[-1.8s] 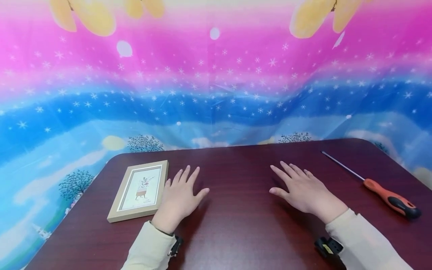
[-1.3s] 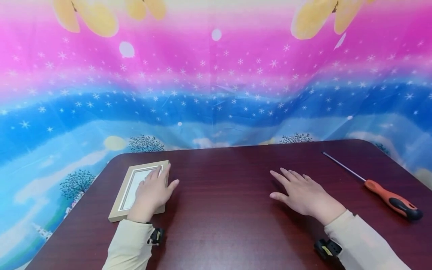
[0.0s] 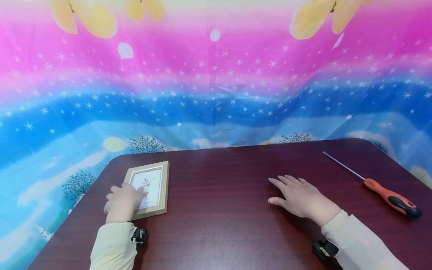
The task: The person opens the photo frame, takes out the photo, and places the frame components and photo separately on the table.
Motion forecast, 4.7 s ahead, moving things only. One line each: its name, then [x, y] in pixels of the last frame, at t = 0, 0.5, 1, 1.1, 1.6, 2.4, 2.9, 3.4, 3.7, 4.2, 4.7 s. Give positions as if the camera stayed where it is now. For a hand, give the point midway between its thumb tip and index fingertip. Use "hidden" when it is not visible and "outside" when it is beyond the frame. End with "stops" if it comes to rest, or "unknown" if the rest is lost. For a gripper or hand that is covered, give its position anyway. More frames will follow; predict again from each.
wooden photo frame: [144, 189] [160, 189] [173, 188] [174, 188] [182, 188] [206, 184] [216, 182] [232, 179] [240, 178] [240, 177] [235, 178]
left hand: [133, 189] [143, 190] [155, 189] [157, 189] [164, 191] [188, 187] [198, 184] [214, 179] [222, 180] [223, 190] [216, 182]
right hand: [271, 192] [273, 194] [275, 191] [276, 189] [284, 185] stops

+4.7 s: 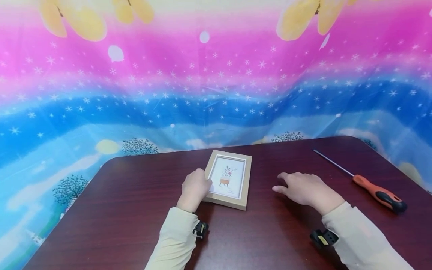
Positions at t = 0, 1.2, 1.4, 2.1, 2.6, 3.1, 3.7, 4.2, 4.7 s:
wooden photo frame: [227, 178] [216, 166] [215, 166] [213, 160] [218, 159] [225, 155] [230, 162] [228, 167] [229, 170]
left hand: [209, 182] [201, 154] [202, 150] [208, 149] [213, 148] [224, 154] [232, 169] [231, 178] [230, 187]

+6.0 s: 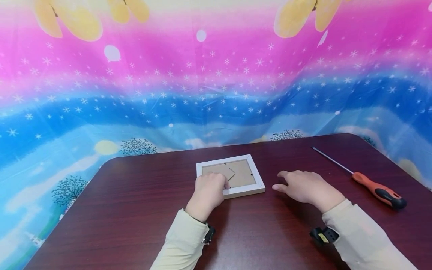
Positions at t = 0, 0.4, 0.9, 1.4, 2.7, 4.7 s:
orange and black screwdriver: [360, 178] [360, 178] [360, 178] [360, 178] [360, 178] [352, 163]
left hand: [227, 190] [230, 191] [224, 180] [216, 180] [218, 185] [213, 182]

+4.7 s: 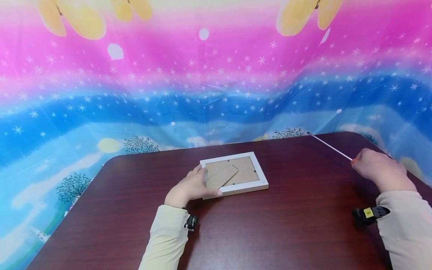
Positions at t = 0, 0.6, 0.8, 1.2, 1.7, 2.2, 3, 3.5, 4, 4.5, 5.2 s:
orange and black screwdriver: [353, 160] [345, 151] [341, 144] [323, 146] [293, 149] [278, 157] [254, 152] [250, 149] [249, 150] [245, 152] [230, 159]
left hand: [215, 180] [216, 181] [217, 181] [220, 186] stops
right hand: [361, 164] [351, 153] [345, 147] [326, 148] [301, 153] [285, 160] [261, 154] [257, 151] [256, 151] [254, 153] [243, 154]

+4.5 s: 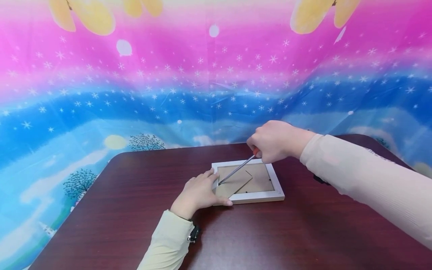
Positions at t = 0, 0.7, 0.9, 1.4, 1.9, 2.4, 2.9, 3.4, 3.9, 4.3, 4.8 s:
orange and black screwdriver: [255, 154] [241, 160] [235, 162] [235, 160] [247, 155] [243, 153] [225, 164] [220, 157] [222, 159] [233, 161] [250, 157]
right hand: [264, 155] [253, 156] [245, 155] [245, 154] [258, 152] [254, 151] [237, 155] [223, 164] [227, 161] [247, 156] [262, 158]

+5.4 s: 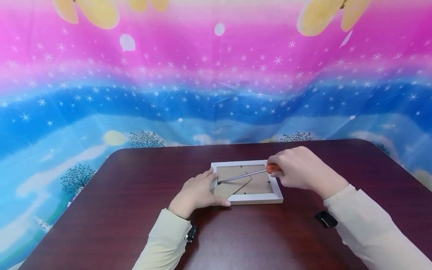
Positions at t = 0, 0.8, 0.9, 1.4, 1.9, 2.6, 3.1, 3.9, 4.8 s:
orange and black screwdriver: [269, 170] [291, 168] [294, 167] [301, 164] [299, 164] [297, 163] [299, 162] [310, 156] [316, 155]
left hand: [227, 188] [227, 187] [227, 187] [227, 188] [227, 191] [226, 192] [218, 182] [219, 183] [220, 186]
right hand: [277, 171] [296, 172] [298, 172] [304, 169] [302, 166] [300, 166] [301, 165] [313, 160] [319, 158]

